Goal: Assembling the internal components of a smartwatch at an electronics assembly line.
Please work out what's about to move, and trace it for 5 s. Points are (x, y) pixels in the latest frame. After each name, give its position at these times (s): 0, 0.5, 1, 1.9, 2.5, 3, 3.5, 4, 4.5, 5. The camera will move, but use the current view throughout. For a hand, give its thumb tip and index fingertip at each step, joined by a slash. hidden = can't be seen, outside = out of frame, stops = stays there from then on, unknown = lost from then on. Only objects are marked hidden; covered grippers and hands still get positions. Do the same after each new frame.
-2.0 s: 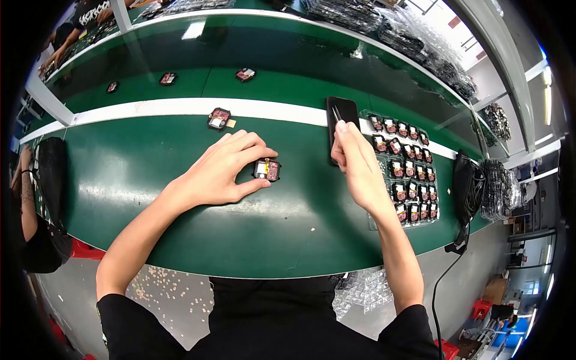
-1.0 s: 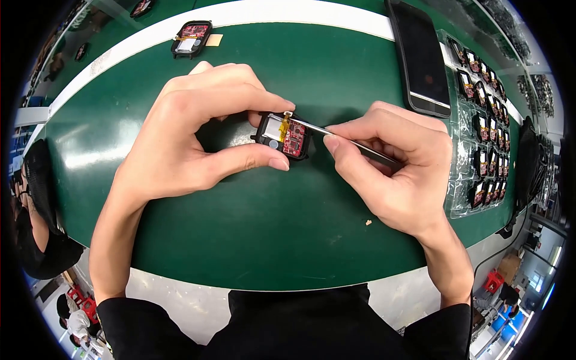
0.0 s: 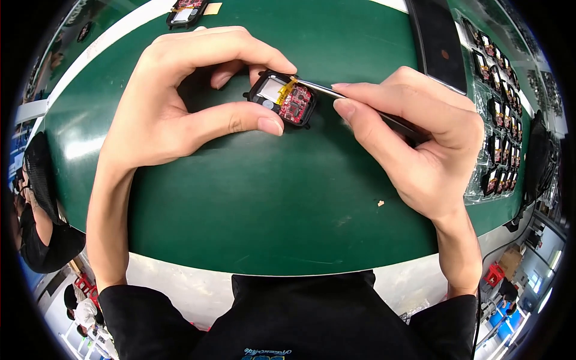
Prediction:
metal tweezers: (347, 99) (348, 104) (350, 105) (344, 81) (331, 92) (494, 115) (447, 71) (365, 86) (358, 134) (353, 135)
open black smartwatch case: (283, 98) (282, 104) (284, 103) (284, 103) (319, 125) (480, 108) (487, 102) stops
open black smartwatch case: hidden hidden hidden hidden outside outside (299, 87) (272, 108) (292, 135) (290, 132)
left hand: (260, 141)/(279, 70) (266, 150)/(282, 74) (271, 145)/(283, 79) (240, 125)/(286, 59) outside outside (267, 125)/(331, 55) (254, 153)/(283, 75) (270, 174)/(286, 109) (270, 179)/(286, 100)
right hand: (351, 111)/(341, 87) (349, 112)/(340, 97) (345, 112)/(338, 98) (319, 112)/(330, 78) (319, 154)/(344, 99) (477, 122)/(490, 116) (463, 96)/(440, 87) (367, 108)/(361, 94) (359, 141)/(358, 136) (348, 138)/(345, 128)

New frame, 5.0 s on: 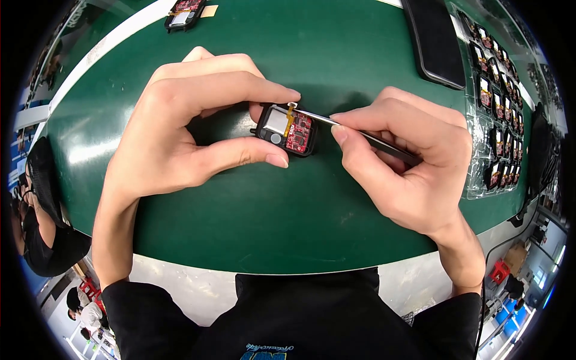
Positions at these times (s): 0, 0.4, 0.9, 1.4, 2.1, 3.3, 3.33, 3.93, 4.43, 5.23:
metal tweezers: (351, 131) (342, 128) (348, 134) (348, 134) (346, 139) (484, 152) (488, 155) (456, 123) (375, 113) (366, 133)
open black smartwatch case: (287, 130) (287, 127) (281, 131) (280, 133) (280, 132) (467, 149) (474, 148) (486, 137) stops
open black smartwatch case: hidden hidden hidden hidden hidden outside outside (324, 94) (305, 110) (304, 128)
left hand: (270, 177)/(283, 98) (272, 171)/(275, 99) (263, 183)/(270, 100) (269, 182)/(276, 106) (266, 174)/(277, 108) outside outside (313, 126)/(340, 83) (279, 143)/(304, 78) (288, 174)/(301, 98)
right hand: (346, 134)/(343, 125) (352, 134)/(341, 111) (346, 136)/(337, 121) (345, 139)/(333, 124) (344, 140)/(334, 128) (455, 164)/(478, 141) (460, 161)/(481, 141) (455, 133)/(450, 117) (368, 118)/(360, 96) (364, 137)/(355, 124)

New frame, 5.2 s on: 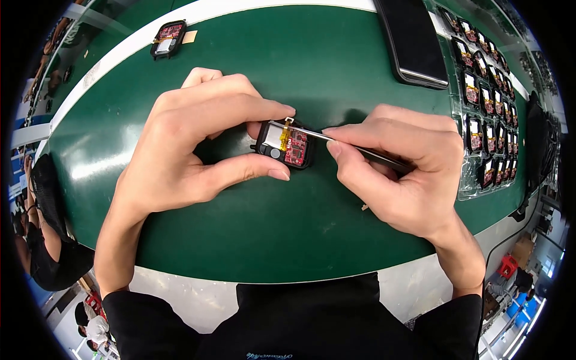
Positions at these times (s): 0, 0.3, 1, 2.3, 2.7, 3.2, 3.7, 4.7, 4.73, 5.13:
metal tweezers: (344, 144) (347, 142) (345, 142) (343, 152) (345, 156) (303, 133) (425, 159) (357, 125) (350, 126) (340, 133)
open black smartwatch case: (284, 144) (284, 140) (278, 144) (277, 149) (277, 149) (288, 146) (406, 168) (473, 174) stops
open black smartwatch case: hidden hidden hidden hidden hidden outside outside (281, 139) (281, 142) (283, 145)
left hand: (272, 188)/(279, 115) (271, 185)/(278, 110) (263, 192)/(271, 111) (272, 194)/(273, 126) (271, 191)/(276, 125) (236, 163)/(283, 106) outside (268, 171)/(292, 109) (267, 174)/(291, 113) (269, 184)/(283, 117)
right hand: (342, 148)/(332, 136) (342, 145)/(333, 131) (342, 146)/(329, 129) (340, 154)/(328, 142) (342, 155)/(329, 141) (292, 174)/(310, 127) (392, 186)/(422, 146) (357, 130)/(350, 103) (348, 131)/(340, 107) (342, 147)/(339, 125)

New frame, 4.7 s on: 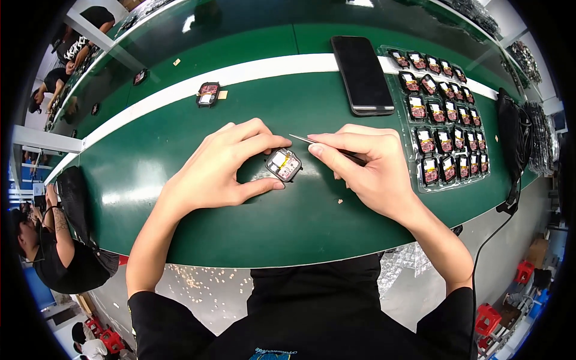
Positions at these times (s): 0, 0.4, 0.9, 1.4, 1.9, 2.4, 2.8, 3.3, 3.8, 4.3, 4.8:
metal tweezers: (322, 147) (318, 153) (321, 164) (315, 161) (319, 163) (318, 164) (319, 167) (323, 156) (354, 213) (376, 258) hidden
open black smartwatch case: (284, 165) (285, 167) (284, 169) (284, 164) (280, 166) (279, 169) (279, 170) (280, 167) (261, 152) (230, 129) (292, 233)
left hand: (275, 186)/(288, 144) (276, 191)/(284, 147) (277, 199)/(283, 150) (276, 193)/(276, 146) (272, 198)/(275, 146) (273, 201)/(277, 149) (275, 203)/(278, 155) (272, 192)/(281, 149) (262, 174)/(267, 137) (237, 140)/(236, 115) (304, 237)/(313, 201)
right hand: (321, 150)/(316, 137) (320, 161)/(317, 148) (319, 166)/(313, 158) (320, 165)/(312, 150) (318, 166)/(311, 155) (318, 167)/(311, 160) (319, 169)/(310, 161) (322, 159)/(317, 147) (337, 223)/(353, 206) (373, 254)/(371, 260) (391, 241)/(388, 245)

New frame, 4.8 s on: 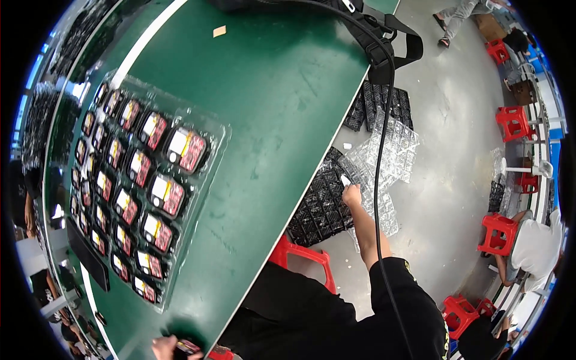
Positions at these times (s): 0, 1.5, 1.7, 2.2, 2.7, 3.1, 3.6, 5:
open black smartwatch case: (187, 346) hidden hidden hidden hidden (224, 321) (162, 318) (106, 311)
clear plastic tray: (364, 171) (372, 172) (371, 175) (378, 180) (358, 169) (366, 157) (427, 174) (131, 135)
left hand: (194, 345)/(169, 329) (200, 335)/(197, 322) (200, 338)/(198, 325) (200, 329)/(197, 316) (202, 329)/(195, 315) (234, 331)/(209, 308) (174, 311)/(146, 294) (116, 309)/(101, 301)
right hand: (352, 185)/(354, 189) (341, 181)/(346, 180) (342, 179)/(344, 180) (349, 177)/(348, 178) (333, 176)/(332, 177) (360, 171)/(366, 168) (480, 188)/(475, 180) (233, 29)/(226, 49)

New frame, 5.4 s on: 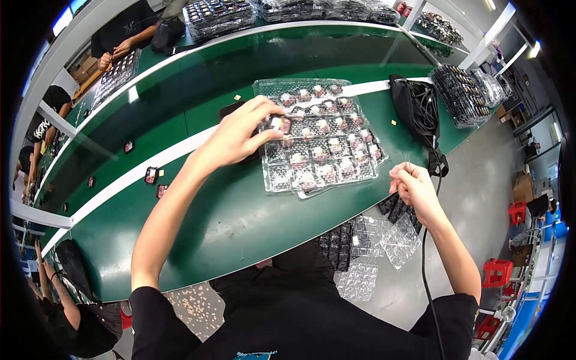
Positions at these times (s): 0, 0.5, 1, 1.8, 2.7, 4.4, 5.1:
metal tweezers: (408, 166) hidden hidden hidden (225, 159) (212, 190) (218, 203)
open black smartwatch case: hidden hidden hidden hidden (213, 202) (192, 203) (200, 212)
left hand: (277, 136)/(280, 114) (287, 117)/(296, 92) (290, 105)/(277, 83) (232, 95)/(220, 80) (217, 207)/(217, 184) (192, 218)/(183, 194) (200, 227)/(195, 201)
right hand: (393, 171)/(393, 177) (459, 219)/(457, 221) (359, 230)/(367, 222) (353, 162)/(367, 153) (227, 165)/(220, 159) (215, 195)/(209, 189) (218, 204)/(211, 201)

